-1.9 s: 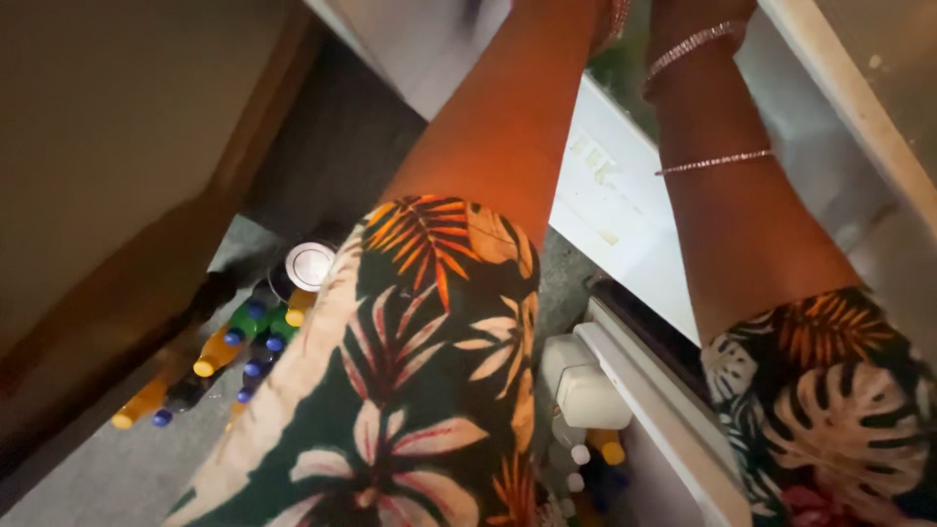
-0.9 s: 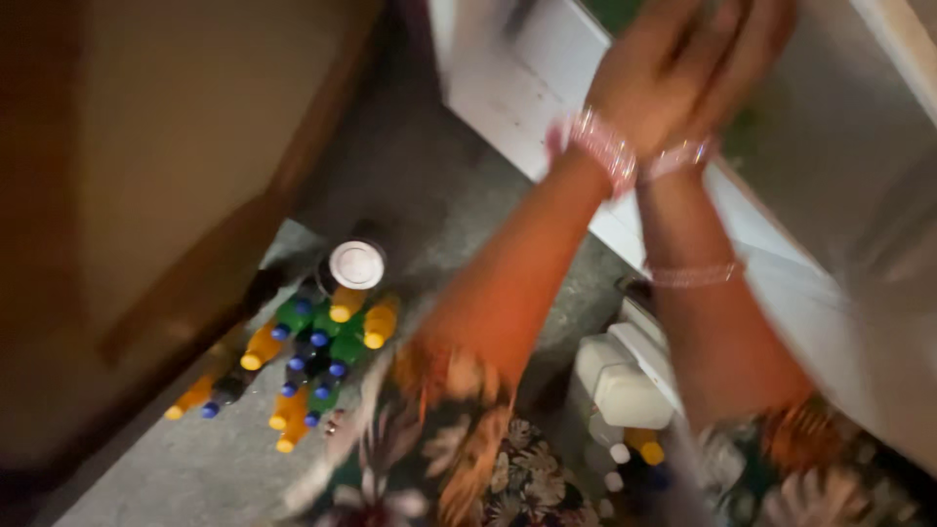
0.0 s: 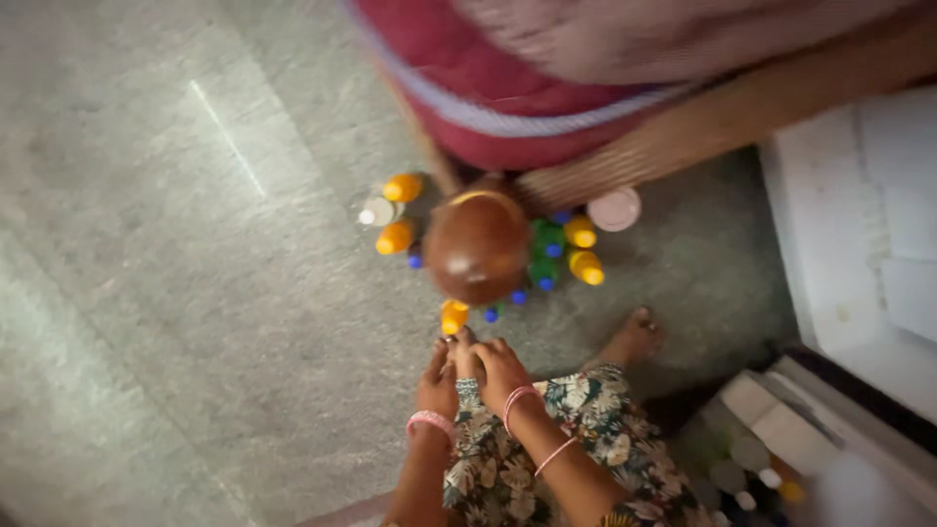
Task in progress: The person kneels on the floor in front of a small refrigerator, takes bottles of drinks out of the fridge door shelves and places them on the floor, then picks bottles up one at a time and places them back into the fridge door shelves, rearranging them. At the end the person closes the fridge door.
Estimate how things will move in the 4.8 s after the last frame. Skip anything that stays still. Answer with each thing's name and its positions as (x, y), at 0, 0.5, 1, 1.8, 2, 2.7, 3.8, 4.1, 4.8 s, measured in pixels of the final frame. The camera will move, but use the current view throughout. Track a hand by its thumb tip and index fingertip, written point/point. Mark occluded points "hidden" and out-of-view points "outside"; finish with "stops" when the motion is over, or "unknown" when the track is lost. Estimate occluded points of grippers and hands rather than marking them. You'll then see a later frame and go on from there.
orange drink bottle with yellow cap: (452, 322) (452, 322) (461, 324) outside outside outside hidden hidden hidden
dark cola bottle with blue cap: (417, 256) (417, 256) (417, 256) (417, 256) (417, 256) (417, 256) (417, 256) (417, 256) (433, 268)
left hand: (449, 364)/(447, 348) (448, 333)/(454, 323) (474, 355)/(463, 333) outside outside outside (704, 348)/(709, 305) (521, 340)/(515, 308) (432, 320)/(425, 301)
right hand: (482, 369)/(470, 344) (452, 339)/(446, 322) (457, 354)/(460, 347) outside outside outside (702, 317)/(701, 286) (534, 348)/(519, 301) (450, 290)/(441, 271)

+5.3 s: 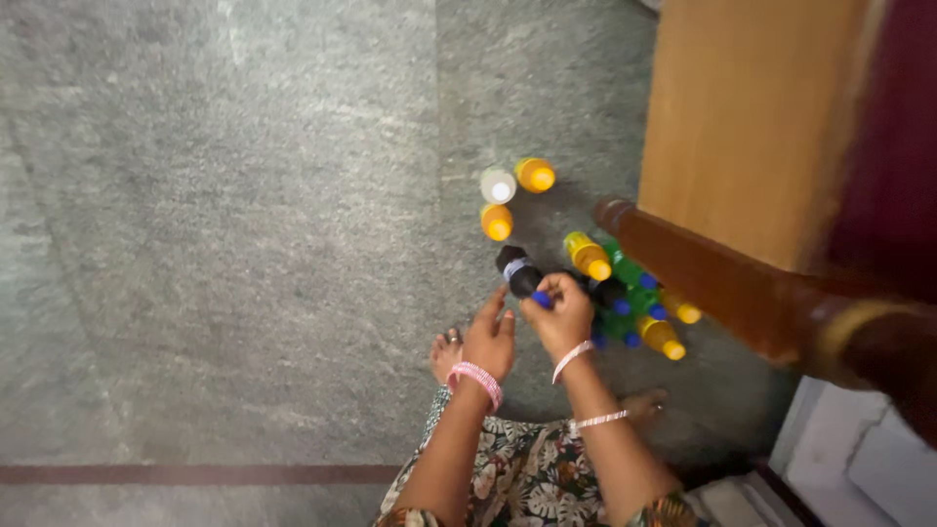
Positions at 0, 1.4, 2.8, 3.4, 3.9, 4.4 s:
dark cola bottle with blue cap: (521, 275) outside outside stops
left hand: (511, 314)/(501, 285) outside outside outside/(815, 488) (578, 378)/(575, 357) (508, 287)/(499, 271)
right hand: (525, 300)/(539, 288) outside outside (831, 491)/(828, 454) (587, 364)/(590, 321) (518, 287)/(520, 245)

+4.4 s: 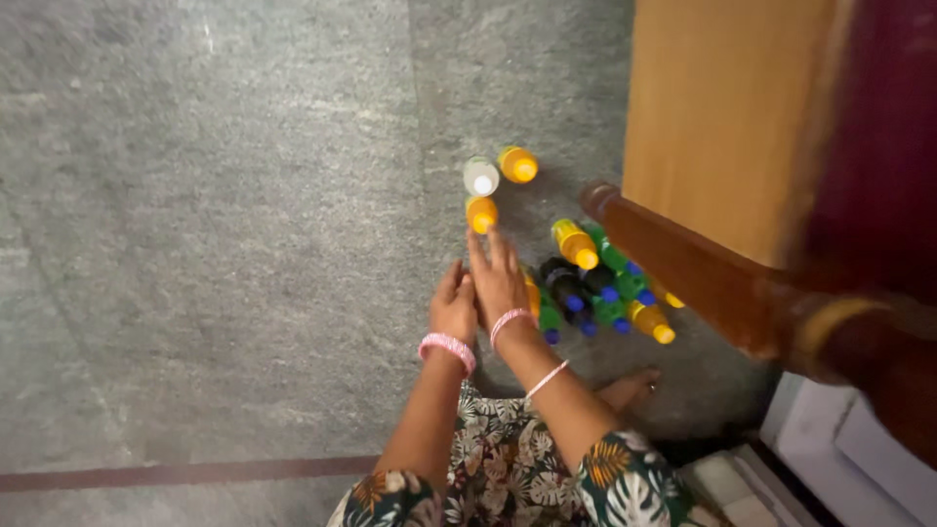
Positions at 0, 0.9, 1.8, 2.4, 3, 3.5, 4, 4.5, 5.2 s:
orange drink bottle with yellow cap: (482, 214) (518, 279) outside outside outside outside outside hidden hidden
left hand: (468, 278)/(461, 261) (500, 308)/(496, 283) outside outside outside outside outside (649, 369)/(632, 332) (483, 278)/(472, 256)
right hand: (477, 278)/(475, 234) (507, 336)/(531, 330) outside outside outside outside outside (645, 366)/(647, 325) (501, 239)/(496, 194)

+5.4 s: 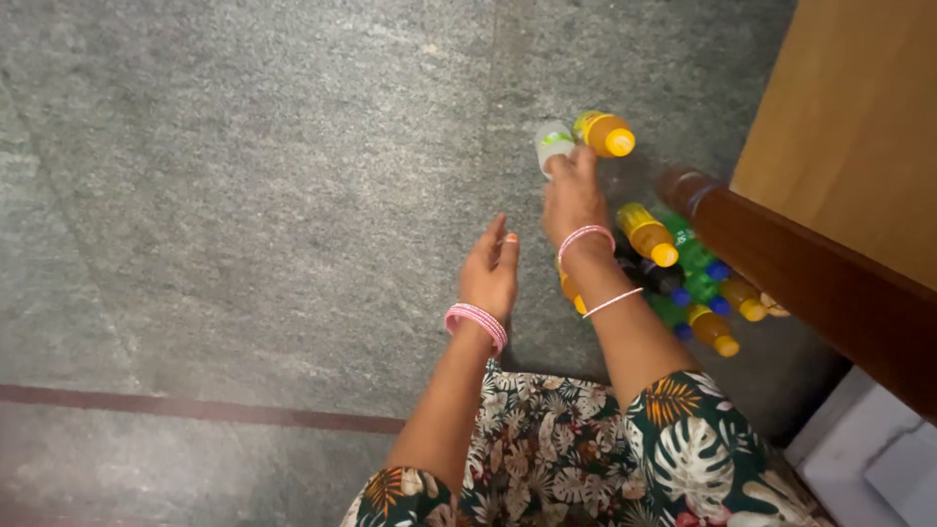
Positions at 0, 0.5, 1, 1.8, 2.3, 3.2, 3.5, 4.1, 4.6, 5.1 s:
cloudy white drink bottle with green label: (555, 146) (544, 188) (745, 272) outside outside hidden hidden hidden hidden hidden
left hand: (512, 237)/(501, 215) (523, 245)/(509, 226) (682, 310)/(665, 274) outside outside outside outside (798, 413)/(780, 379) (559, 282)/(554, 254) (538, 203)/(528, 176)
right hand: (551, 187)/(549, 168) (547, 238)/(555, 228) (693, 340)/(713, 346) outside outside outside outside (887, 447)/(928, 404) (611, 304)/(595, 263) (573, 197)/(578, 135)

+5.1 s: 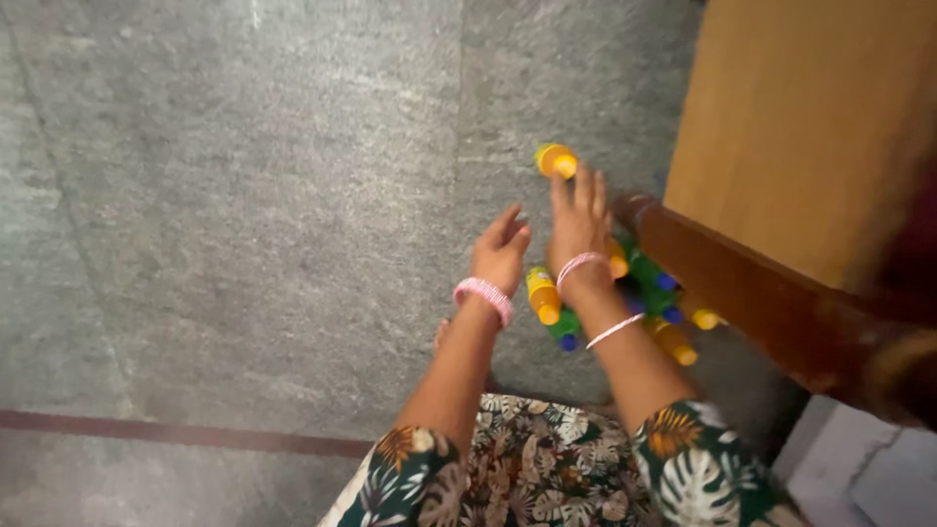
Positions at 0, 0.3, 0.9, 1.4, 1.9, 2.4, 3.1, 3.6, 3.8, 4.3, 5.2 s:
orange drink bottle with yellow cap: (556, 161) (548, 173) (570, 217) (765, 374) outside outside outside outside stops
left hand: (527, 232)/(518, 208) (534, 232)/(526, 208) (543, 271)/(540, 249) (715, 405)/(708, 390) outside outside outside outside outside (890, 449)/(862, 407) (526, 312)/(524, 289)
right hand: (558, 227)/(560, 171) (551, 202)/(549, 179) (566, 271)/(590, 268) (764, 423)/(774, 434) outside outside outside outside outside (900, 445)/(917, 432) (551, 306)/(544, 270)

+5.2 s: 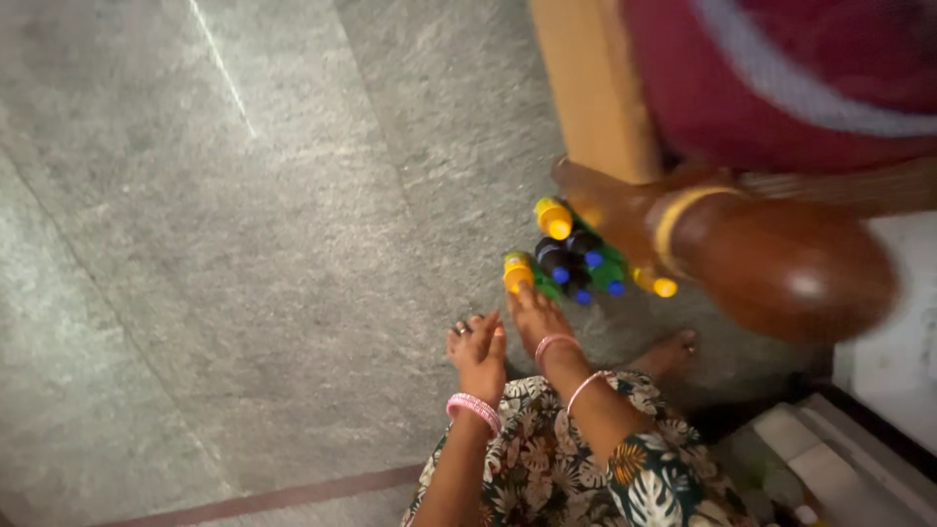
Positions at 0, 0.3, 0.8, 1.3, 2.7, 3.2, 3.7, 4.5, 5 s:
orange drink bottle with yellow cap: (517, 272) (516, 267) (523, 309) (921, 365) hidden hidden hidden hidden hidden
orange drink bottle with yellow cap: (654, 281) (654, 281) (654, 281) (654, 281) (654, 281) (654, 281) (654, 281) (675, 295) outside
left hand: (501, 333)/(496, 312) (488, 324)/(487, 306) (511, 342)/(494, 318) (885, 423)/(872, 354) outside outside (706, 336)/(697, 313) (675, 317)/(663, 298) outside
right hand: (525, 319)/(511, 290) (518, 293)/(513, 281) (528, 346)/(545, 344) (831, 402)/(841, 425) outside outside (727, 338)/(738, 316) (665, 315)/(672, 318) outside

